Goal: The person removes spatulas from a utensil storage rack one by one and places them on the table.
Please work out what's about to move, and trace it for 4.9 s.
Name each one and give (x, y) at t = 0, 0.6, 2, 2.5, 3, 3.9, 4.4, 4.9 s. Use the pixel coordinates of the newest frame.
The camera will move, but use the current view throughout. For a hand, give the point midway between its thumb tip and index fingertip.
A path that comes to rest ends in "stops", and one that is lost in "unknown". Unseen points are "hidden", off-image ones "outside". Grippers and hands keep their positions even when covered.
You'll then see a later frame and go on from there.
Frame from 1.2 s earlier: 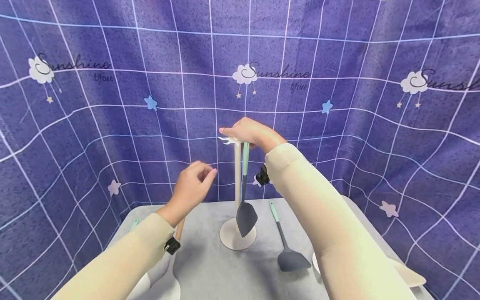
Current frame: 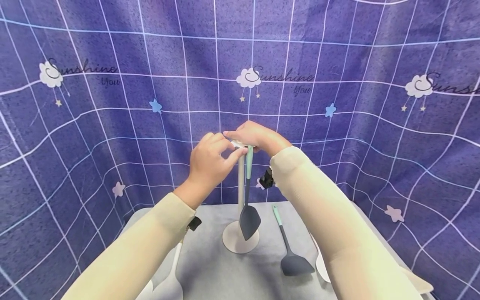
left hand: (234, 152) (233, 150) (220, 153) (219, 153) (219, 153) (223, 152) (231, 165) (239, 177)
right hand: (227, 141) (230, 138) (236, 142) (237, 142) (227, 131) (225, 140) stops

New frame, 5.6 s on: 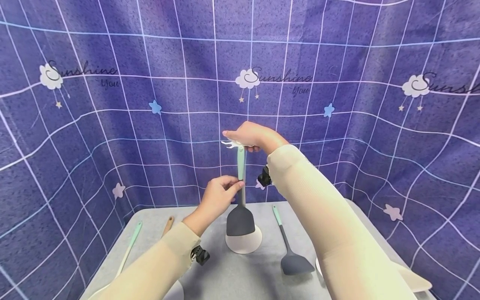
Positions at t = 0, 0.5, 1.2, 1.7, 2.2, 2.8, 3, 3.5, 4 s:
dark gray spatula with mint handle: (241, 197) (239, 198) (238, 202) (226, 212) (216, 226) (212, 244) (210, 249) (209, 255) hidden
left hand: (239, 184) (239, 184) (237, 190) (223, 198) (213, 204) (209, 222) (207, 227) (206, 236) unknown

